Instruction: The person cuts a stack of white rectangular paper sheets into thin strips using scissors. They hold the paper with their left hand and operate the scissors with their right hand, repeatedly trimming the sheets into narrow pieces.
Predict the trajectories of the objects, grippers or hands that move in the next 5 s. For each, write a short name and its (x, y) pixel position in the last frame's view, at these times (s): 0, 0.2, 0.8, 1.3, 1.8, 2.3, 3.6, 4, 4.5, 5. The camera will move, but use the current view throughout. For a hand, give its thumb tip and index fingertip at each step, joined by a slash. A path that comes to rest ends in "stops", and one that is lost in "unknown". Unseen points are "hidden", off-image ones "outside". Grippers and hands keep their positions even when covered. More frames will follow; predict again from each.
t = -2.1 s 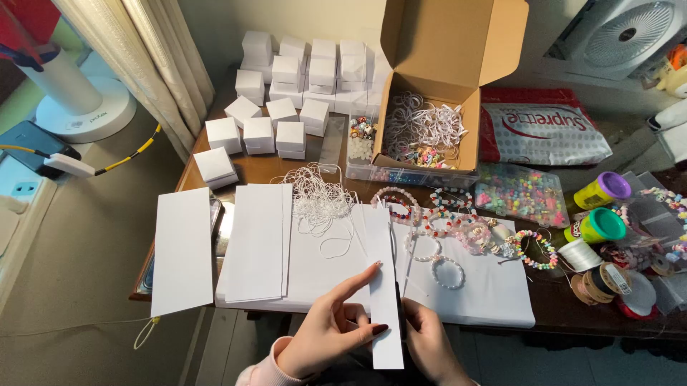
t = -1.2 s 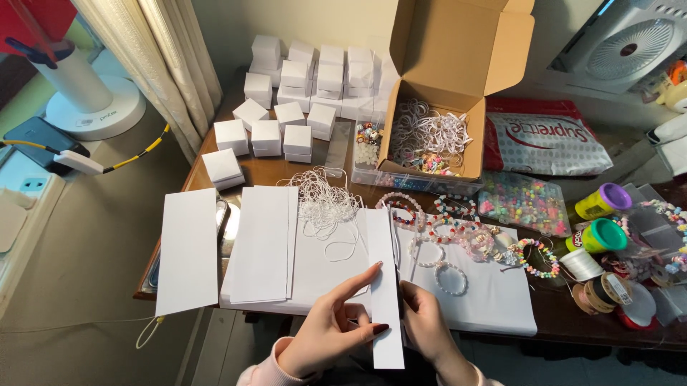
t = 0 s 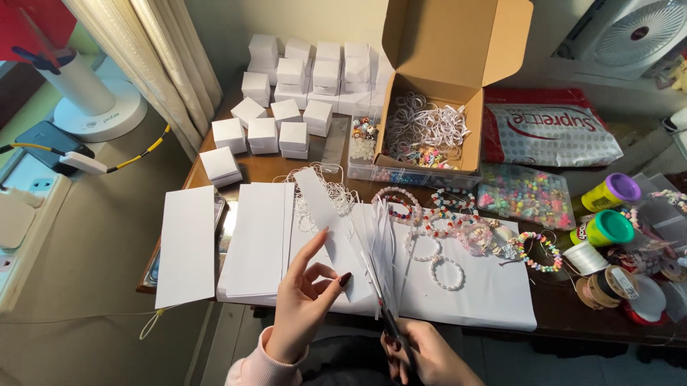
white rectangular paper strip: (333, 235) (336, 234) (347, 240) (348, 239) (344, 240) (344, 244) (363, 251) (370, 257) (374, 262) (378, 265)
black-handled scissors: (384, 308) (387, 315) (392, 324) (392, 323) (388, 324) (387, 324) (393, 325) (399, 330) (402, 337) (403, 339)
left hand: (345, 281)/(324, 234) (352, 284)/(328, 234) (361, 290)/(340, 239) (362, 291)/(340, 239) (356, 289)/(335, 239) (350, 290)/(334, 239) (370, 299)/(354, 245) (376, 307)/(360, 250) (381, 312)/(368, 254) (382, 317)/(370, 257)
right hand: (382, 341)/(390, 354) (387, 350)/(396, 361) (391, 358)/(405, 364) (391, 358)/(401, 363) (393, 356)/(400, 365) (387, 359)/(400, 368) (384, 345)/(400, 362) (387, 344)/(394, 359) (387, 344)/(389, 355) (385, 343)/(385, 349)

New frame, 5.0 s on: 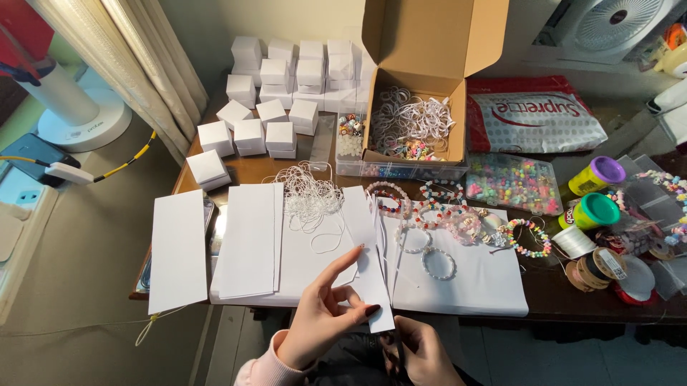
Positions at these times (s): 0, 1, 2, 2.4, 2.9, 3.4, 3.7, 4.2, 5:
white rectangular paper strip: (367, 258) (374, 269) (375, 273) (377, 275) (383, 284) (385, 291) (376, 279) (322, 244) (327, 242)
black-handled scissors: (397, 331) (398, 324) hidden hidden hidden (404, 305) (394, 278) (389, 303) (379, 322)
left hand: (373, 309)/(359, 251) (376, 321)/(368, 261) (375, 328)/(370, 264) (377, 330)/(373, 267) (378, 339)/(380, 274) (381, 345)/(383, 281) (373, 333)/(371, 271) (337, 286)/(313, 238) (345, 293)/(321, 241)
right hand: (380, 335)/(381, 342) (383, 325)/(381, 336) (377, 313)/(376, 320) (380, 310)/(380, 317) (385, 304)/(378, 302) (392, 293)/(381, 292) (387, 281)/(387, 294) (386, 327)/(396, 337) (384, 358)/(392, 359)

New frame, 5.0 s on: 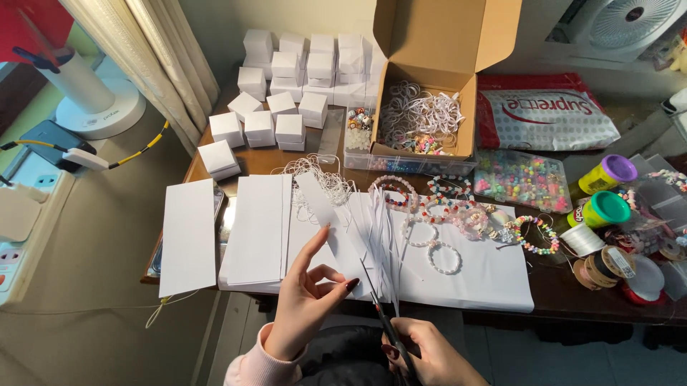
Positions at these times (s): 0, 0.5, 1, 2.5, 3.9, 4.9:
white rectangular paper strip: (333, 234) (335, 235) (337, 235) (343, 237) (356, 244) (379, 252)
black-handled scissors: (382, 314) (383, 315) (384, 317) (383, 314) (389, 315) (401, 325)
left hand: (349, 284)/(327, 232) (351, 284)/(327, 231) (353, 285)/(329, 232) (356, 288)/(335, 231) (365, 294)/(347, 238) (389, 306)/(371, 244)
right hand: (386, 350)/(394, 351) (392, 353)/(394, 351) (387, 346)/(400, 356) (380, 341)/(395, 353) (382, 337)/(391, 347) (391, 328)/(402, 345)

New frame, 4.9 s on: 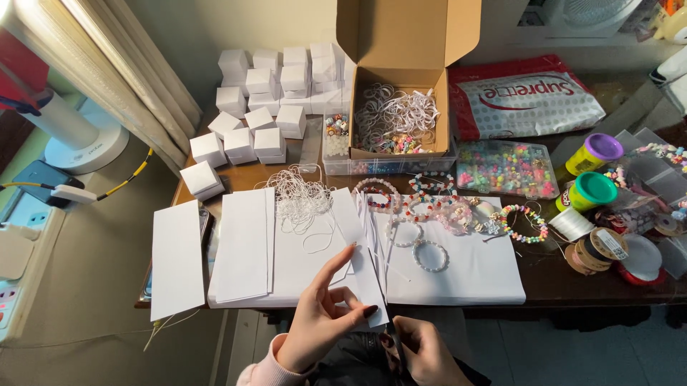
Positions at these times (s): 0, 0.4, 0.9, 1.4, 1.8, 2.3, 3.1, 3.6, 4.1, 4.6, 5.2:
white rectangular paper strip: (359, 257) (359, 261) (354, 261) (350, 262) (353, 263) (355, 268) (361, 272) (364, 276) (362, 275) (353, 269) (340, 255)
black-handled scissors: (391, 328) (392, 327) (385, 320) (383, 320) (386, 318) (387, 318) (391, 313) (394, 309) (391, 300) (382, 288) (366, 265)
left hand: (370, 311)/(351, 250) (368, 313)/(353, 254) (357, 315)/(347, 255) (352, 317)/(344, 255) (355, 321)/(350, 258) (357, 323)/(353, 261) (359, 331)/(358, 265) (362, 335)/(363, 269) (360, 333)/(361, 267) (354, 324)/(352, 262) (340, 306)/(338, 247)
right hand: (381, 332)/(393, 348) (378, 327)/(389, 343) (372, 324)/(381, 339) (371, 323)/(378, 335) (371, 320)/(377, 330) (371, 315)/(373, 326) (376, 304)/(374, 309) (379, 300)/(375, 305) (377, 291)/(376, 301) (370, 276)/(372, 291) (358, 254)/(361, 269)

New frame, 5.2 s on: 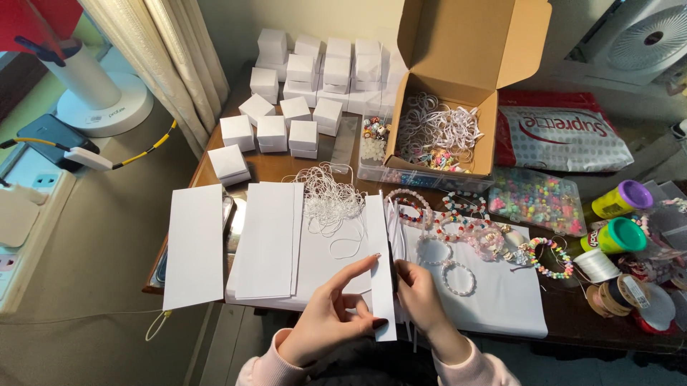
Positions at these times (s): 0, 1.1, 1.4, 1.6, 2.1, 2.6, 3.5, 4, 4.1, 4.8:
white rectangular paper strip: (380, 268) (340, 238) (350, 243) (352, 244) (355, 247) (354, 246) (351, 245) (357, 248) (357, 248) (371, 255)
black-handled scissors: (395, 279) (398, 325) (401, 328) (402, 329) (402, 331) (401, 330) (397, 330) (396, 328) (396, 327) (401, 329)
left hand: (378, 322)/(376, 259) (368, 294)/(337, 239) (375, 301)/(346, 245) (377, 302)/(348, 244) (379, 304)/(350, 245) (378, 302)/(351, 245) (371, 300)/(347, 241) (373, 304)/(349, 243) (373, 305)/(350, 242) (384, 312)/(363, 249)
right hand: (388, 267)/(387, 281) (402, 365)/(406, 365) (404, 366)/(407, 368) (403, 367)/(410, 370) (408, 370)/(412, 373) (406, 368)/(413, 373) (396, 358)/(410, 375) (393, 356)/(406, 369) stops

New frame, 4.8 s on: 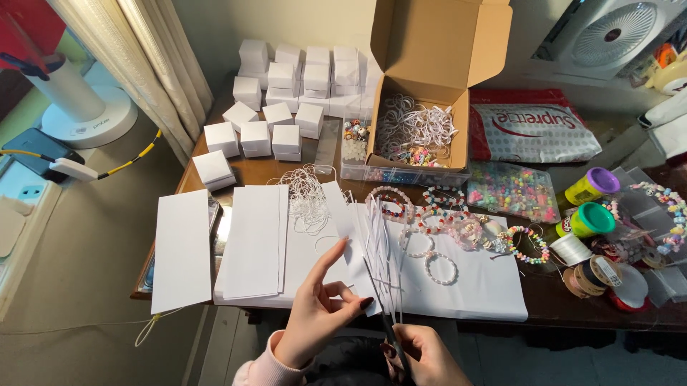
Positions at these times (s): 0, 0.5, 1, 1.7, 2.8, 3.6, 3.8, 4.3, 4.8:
white rectangular paper strip: (352, 249) (356, 252) (360, 255) (369, 260) (378, 268) (384, 274) (388, 279) (393, 286) (393, 287)
black-handled scissors: (386, 321) (390, 324) (390, 325) (395, 329) (397, 326) (403, 325) (404, 325) stops
left hand: (366, 302)/(344, 244) (370, 306)/(349, 246) (373, 309)/(352, 249) (379, 316)/(364, 255) (382, 328)/(372, 262) (389, 337)/(379, 266) (390, 342)/(383, 271) (391, 349)/(391, 279) (391, 351)/(391, 280)
right hand: (381, 343)/(393, 358) (380, 340)/(394, 360) (380, 341)/(393, 358) (384, 333)/(388, 348) (387, 326)/(393, 342) (386, 320)/(391, 333) (386, 326)/(385, 326) (395, 319)/(385, 317) (393, 317)/(389, 322)

